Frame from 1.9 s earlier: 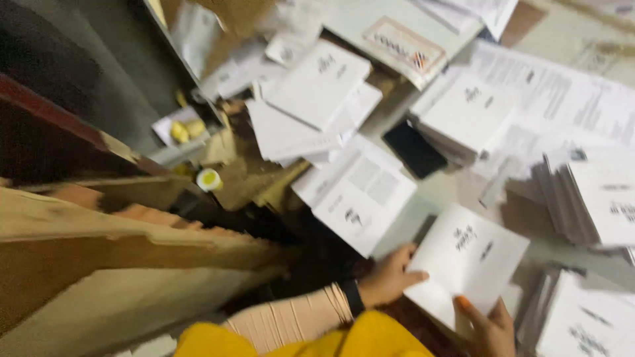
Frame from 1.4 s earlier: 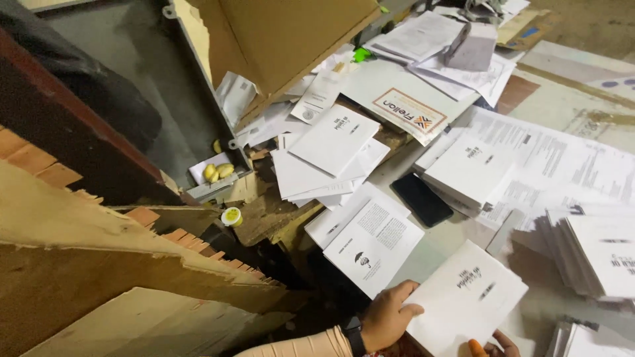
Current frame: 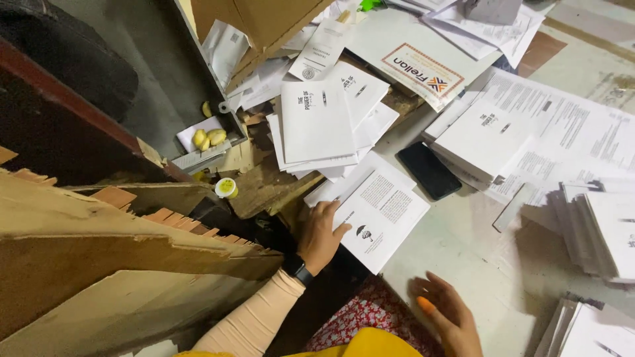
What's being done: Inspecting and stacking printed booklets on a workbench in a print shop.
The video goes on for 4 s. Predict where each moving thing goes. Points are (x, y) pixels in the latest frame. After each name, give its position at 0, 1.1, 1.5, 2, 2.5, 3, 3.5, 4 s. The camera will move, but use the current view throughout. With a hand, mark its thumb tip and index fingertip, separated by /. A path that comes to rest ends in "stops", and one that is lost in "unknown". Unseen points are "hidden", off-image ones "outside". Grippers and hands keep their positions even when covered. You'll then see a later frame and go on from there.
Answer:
bundle of printed pages with umbrella illustration: (380, 218) (438, 266) (436, 263) (437, 268) (463, 242) (463, 242) (463, 242) (431, 257)
white folded section with title cover: hidden (363, 198) (364, 200) (415, 235) (445, 278) (438, 289) (448, 302) (458, 302)
left hand: (349, 226)/(340, 203) (361, 229)/(350, 204) (353, 223)/(353, 209) (401, 262)/(413, 242) (405, 295)/(407, 287) (405, 274)/(409, 257) (424, 305)/(434, 307) (381, 278)/(370, 262)
right hand: (422, 299)/(426, 275) (447, 289)/(459, 281) (444, 288)/(456, 277) (447, 279)/(453, 272) (461, 308)/(468, 291) (467, 317)/(470, 300) (499, 318)/(475, 296) (481, 323)/(490, 298)

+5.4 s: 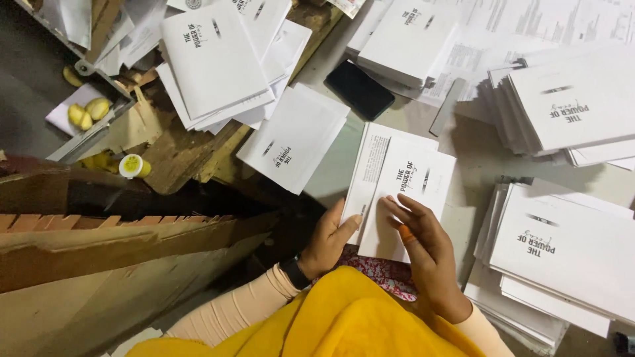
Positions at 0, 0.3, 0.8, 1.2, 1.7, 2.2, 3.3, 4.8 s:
bundle of printed pages with umbrella illustration: (377, 183) (377, 183) (389, 196) (385, 194) (387, 203) (384, 204) (397, 210) (380, 195)
white folded section with title cover: (409, 201) (405, 202) (424, 204) (424, 202) (414, 196) (425, 206) (415, 199) (432, 201)
left hand: (359, 216)/(368, 201) (360, 217)/(367, 200) (365, 225)/(372, 204) (361, 222)/(366, 198) (363, 215)/(379, 204) (345, 207)/(359, 205) (374, 226)/(385, 226) (335, 205)/(343, 201)
right hand: (403, 228)/(399, 200) (390, 231)/(399, 201) (389, 225)/(401, 213) (421, 224)/(423, 199) (380, 236)/(394, 204) (415, 230)/(420, 205) (379, 243)/(403, 204) (443, 234)/(440, 205)

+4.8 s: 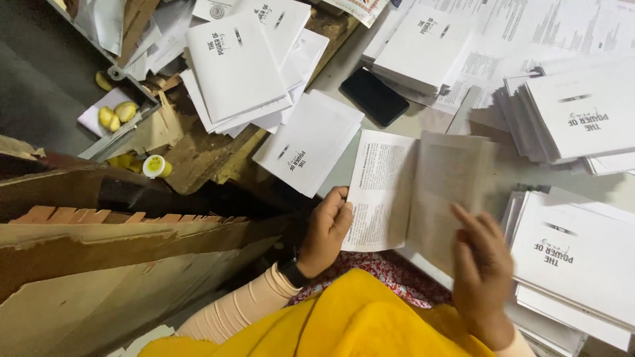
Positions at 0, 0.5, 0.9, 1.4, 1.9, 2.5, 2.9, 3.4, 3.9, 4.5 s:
bundle of printed pages with umbrella illustration: (397, 193) (414, 208) (418, 206) (419, 208) (429, 207) (453, 209) (458, 207) (431, 196) (430, 201) (430, 202)
white folded section with title cover: (446, 203) (414, 208) (407, 206) (397, 204) (381, 200) (363, 188) (361, 185) (413, 194) (403, 199) (384, 192)
left hand: (350, 205)/(358, 202) (397, 236)/(400, 210) (409, 248)/(401, 211) (390, 234)/(393, 206) (356, 219)/(365, 199) (328, 208)/(336, 191) (328, 208)/(336, 191) (407, 245)/(407, 216) (392, 231)/(396, 203) (367, 213)/(371, 191)
right hand: (458, 236)/(455, 208) (406, 235)/(411, 208) (430, 232)/(423, 216) (435, 228)/(428, 211) (455, 232)/(448, 209) (497, 238)/(489, 215) (496, 240)/(485, 217) (418, 236)/(419, 210) (437, 230)/(433, 215) (455, 224)/(451, 212)

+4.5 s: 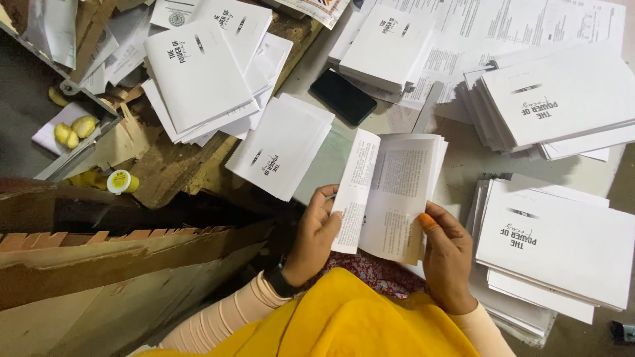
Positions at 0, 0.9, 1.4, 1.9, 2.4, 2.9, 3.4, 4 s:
bundle of printed pages with umbrella illustration: (400, 197) (405, 196) (403, 196) (389, 186) (361, 188) (387, 200) (387, 199) (359, 131)
white folded section with title cover: (355, 191) (333, 182) (336, 183) (347, 184) (360, 186) (385, 202) (385, 201) (356, 131)
left hand: (339, 213)/(342, 191) (309, 202)/(311, 181) (313, 206)/(315, 184) (404, 251)/(405, 212) (336, 193)/(338, 177) (351, 198)/(347, 184) (355, 196)/(355, 188) (332, 129)/(333, 129)
right hand: (425, 217)/(421, 205) (442, 217)/(438, 205) (440, 217)/(437, 204) (418, 223)/(417, 207) (383, 237)/(380, 220) (388, 212)/(396, 193) (377, 209)/(401, 207) (388, 171)/(401, 165)

